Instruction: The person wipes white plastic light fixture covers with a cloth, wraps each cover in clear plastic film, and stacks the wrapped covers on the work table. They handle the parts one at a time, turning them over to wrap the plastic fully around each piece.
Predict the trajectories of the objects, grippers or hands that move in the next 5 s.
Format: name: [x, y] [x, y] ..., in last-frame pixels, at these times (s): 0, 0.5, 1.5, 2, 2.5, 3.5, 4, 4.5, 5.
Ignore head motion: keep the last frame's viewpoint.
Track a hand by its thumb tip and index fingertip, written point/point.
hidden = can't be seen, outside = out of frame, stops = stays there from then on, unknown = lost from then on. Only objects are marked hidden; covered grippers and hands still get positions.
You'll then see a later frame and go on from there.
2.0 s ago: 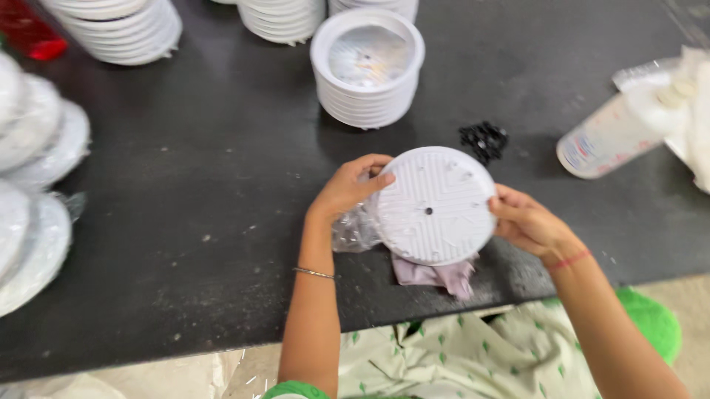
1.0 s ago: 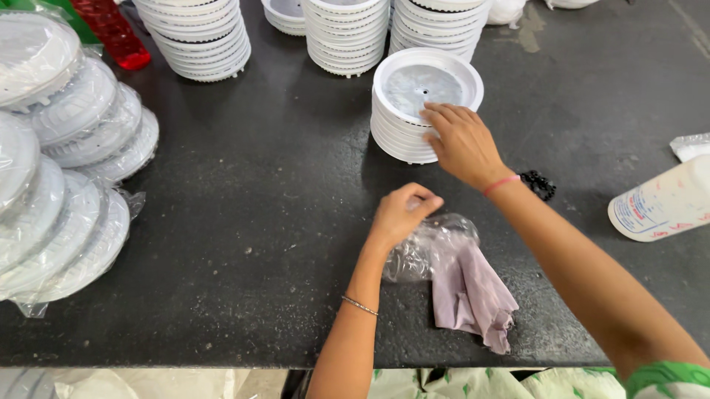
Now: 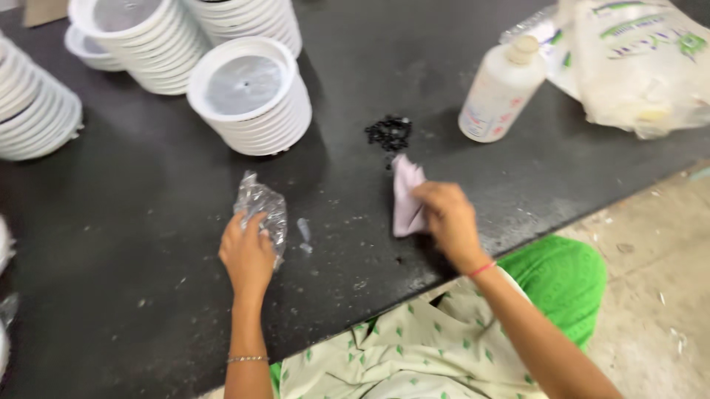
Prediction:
round white plastic light cover: outside outside outside outside outside outside outside [48, 247] [309, 250]
clear plastic wrapper: [262, 213] [259, 211] [116, 314] hidden hidden hidden hidden hidden hidden
clear plastic wrapper: outside outside outside outside outside outside outside [49, 250] [312, 252]
pale pink cloth: [408, 197] [472, 191] stops
white plastic bottle: [500, 91] [500, 89] hidden hidden hidden hidden hidden hidden [446, 134]
left hand: [267, 235]/[262, 216] [264, 233]/[261, 216] [145, 335]/[123, 329] outside [229, 366]/[222, 369] outside outside outside [235, 251]/[241, 231]
right hand: [429, 209]/[415, 195] [469, 99]/[565, 39] unknown

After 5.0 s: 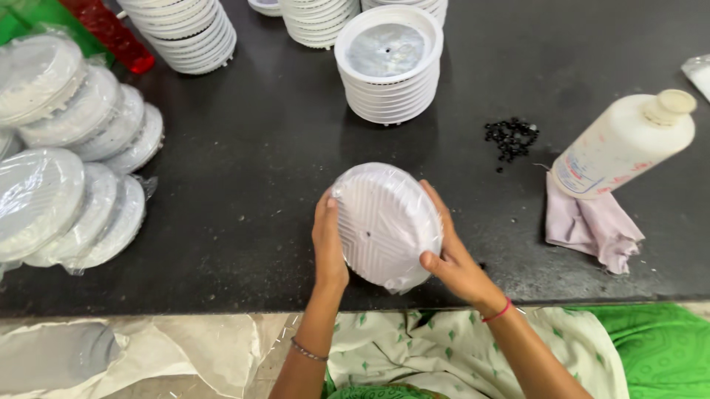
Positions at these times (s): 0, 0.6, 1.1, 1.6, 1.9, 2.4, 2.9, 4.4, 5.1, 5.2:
round white plastic light cover: [384, 227] [361, 223] [359, 226] [364, 234] [361, 238] [368, 238] [387, 233] [396, 238] [456, 191] [458, 191]
round white plastic light cover: hidden [382, 223] [377, 228] [391, 236] [386, 239] [401, 239] hidden [385, 289] [439, 239] [441, 240]
clear plastic wrapper: [386, 229] [369, 221] [368, 224] [374, 234] [371, 237] [378, 233] [381, 229] [432, 242] [340, 235] [357, 238]
left hand: [329, 204]/[336, 188] [365, 210]/[360, 186] [348, 210]/[348, 205] [359, 212]/[356, 193] [372, 214]/[368, 208] [333, 199]/[330, 201] [404, 212]/[400, 213] [350, 196]/[349, 199] [273, 186]/[280, 184] [326, 215]/[312, 187]
right hand: [418, 258]/[427, 186] [385, 224]/[377, 191] [385, 225]/[385, 217] [401, 220]/[397, 199] [388, 221]/[388, 212] [447, 228]/[445, 225] [437, 236]/[416, 205] [453, 233]/[451, 231] [509, 209]/[502, 217] [510, 209]/[503, 217]

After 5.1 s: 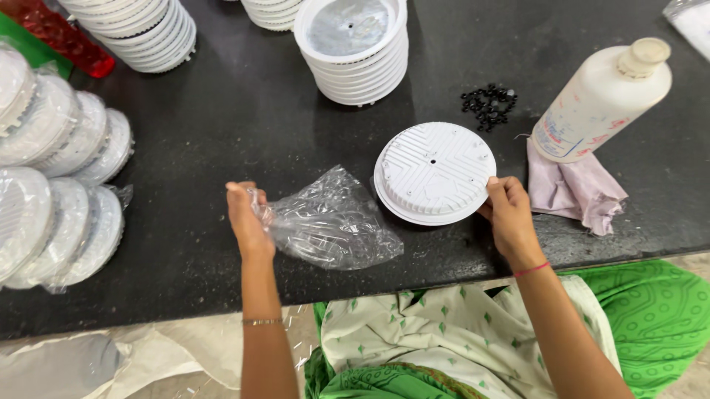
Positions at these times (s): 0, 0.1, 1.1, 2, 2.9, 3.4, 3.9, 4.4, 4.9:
round white plastic light cover: [436, 167] [438, 167] [406, 182] [406, 182] [406, 182] [415, 182] [413, 182] [465, 205] [482, 122]
round white plastic light cover: [424, 217] [426, 217] hidden hidden hidden hidden hidden [332, 183] [332, 183]
clear plastic wrapper: [330, 223] [346, 224] [334, 153] [329, 163] [332, 170] [329, 181] [337, 191] [338, 191] [321, 189]
small black plug: hidden hidden hidden [451, 146] [409, 178] [431, 185] [451, 192] [468, 198] [458, 140]
left hand: [248, 182]/[255, 180] [305, 206]/[288, 179] [313, 141]/[311, 141] [324, 134]/[312, 126] [324, 125]/[318, 129] [334, 132]/[327, 138] [341, 158]/[350, 152] [334, 160]/[351, 149] [322, 137]/[338, 134]
right hand: [492, 180]/[486, 189] [493, 180]/[486, 189] [485, 144]/[485, 136] [456, 155]/[456, 143] [418, 169]/[416, 139] [422, 184]/[399, 130] [418, 180]/[400, 120] [535, 209]/[512, 211] [519, 191]/[521, 174]

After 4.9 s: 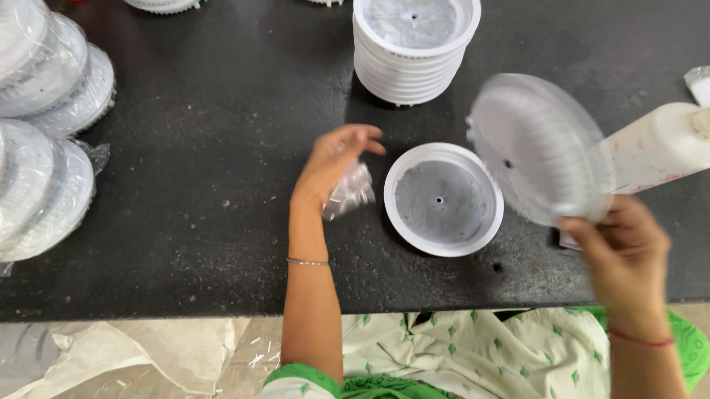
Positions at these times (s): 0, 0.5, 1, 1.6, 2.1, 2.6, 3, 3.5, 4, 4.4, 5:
round white plastic light cover: [539, 152] [435, 115] [418, 100] [444, 118] [426, 8] outside outside [420, 8] [422, 16] stops
round white plastic light cover: [443, 199] [443, 199] [443, 199] [443, 199] [443, 199] [443, 199] [443, 199] [460, 201] [488, 193] [462, 191] [445, 193]
clear plastic wrapper: [349, 190] [372, 197] [364, 191] [374, 198] [352, 179] [350, 176] [354, 178] [331, 167] [335, 164] [352, 198] [357, 214]
left hand: [364, 134]/[377, 132] [395, 148]/[399, 131] [383, 145]/[382, 119] [396, 154]/[398, 122] [336, 124]/[365, 87] [328, 114]/[356, 89] [343, 117]/[362, 94] [314, 110]/[322, 98] [316, 111]/[323, 106] [362, 124]/[383, 138] [386, 141]/[385, 159]
right hand: [565, 227]/[571, 211] [469, 191]/[473, 158] [483, 206]/[487, 192] [499, 159]/[488, 145] [486, 48]/[467, 55] [469, 16]/[463, 31] [465, 37]/[472, 51] [507, 224]/[502, 224] [448, 239]/[450, 227] [488, 195]/[467, 191] [514, 114]/[550, 91]

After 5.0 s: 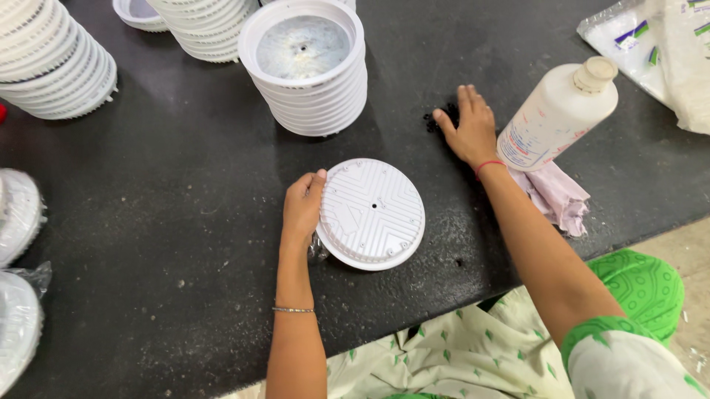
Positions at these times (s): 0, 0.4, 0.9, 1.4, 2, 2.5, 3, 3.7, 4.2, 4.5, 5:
round white plastic light cover: [371, 213] [369, 212] [369, 218] [364, 216] [363, 214] [364, 213] [362, 214] [363, 214] [364, 213] [371, 216] [272, 40]
clear plastic wrapper: [317, 248] [317, 246] [316, 248] [309, 248] [311, 247] [316, 243] [319, 243] [316, 245] [318, 246] [310, 244] [281, 205]
pile of small black plugs: [443, 119] [440, 135] [435, 160] stops
small black plug: hidden hidden hidden hidden hidden [380, 198] [370, 206] [371, 206] [375, 217] [377, 225] hidden
left hand: [322, 171]/[329, 188] [324, 171]/[330, 185] [324, 174]/[324, 184] [317, 174]/[318, 186] [319, 174]/[318, 185] [320, 172]/[320, 182] [322, 171]/[323, 182] [320, 171]/[321, 184] [321, 169]/[322, 179] [321, 168]/[331, 176] [228, 169]/[251, 173]
right hand: [433, 110]/[459, 79] [410, 169]/[421, 130] [466, 137]/[456, 126] [452, 176]/[453, 169] [440, 182]/[446, 176] [390, 201]/[388, 192] [379, 213]/[375, 203] [375, 210]/[351, 152] [377, 209]/[350, 153] [390, 172]/[380, 171] [323, 57]/[318, 36]

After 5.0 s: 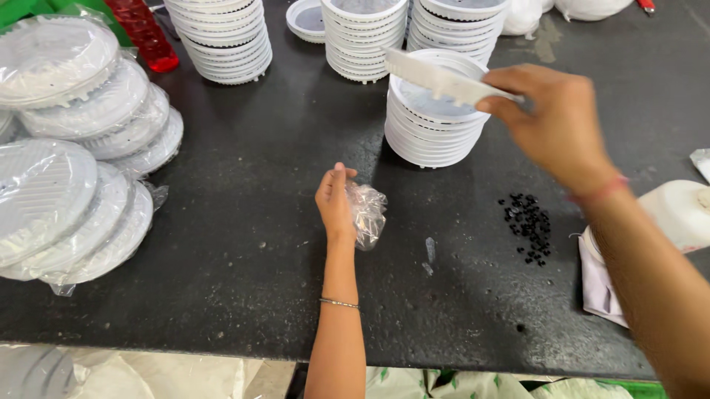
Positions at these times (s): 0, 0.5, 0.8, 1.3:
clear plastic wrapper: [366, 213] [371, 213] [368, 215] [330, 209]
left hand: [338, 166]/[352, 177] [342, 165]/[356, 176] [344, 167]/[355, 179] [292, 163]/[290, 167]
right hand: [482, 105]/[484, 88] [453, 115]/[452, 105] [449, 191]/[444, 175] [452, 276]/[446, 269]

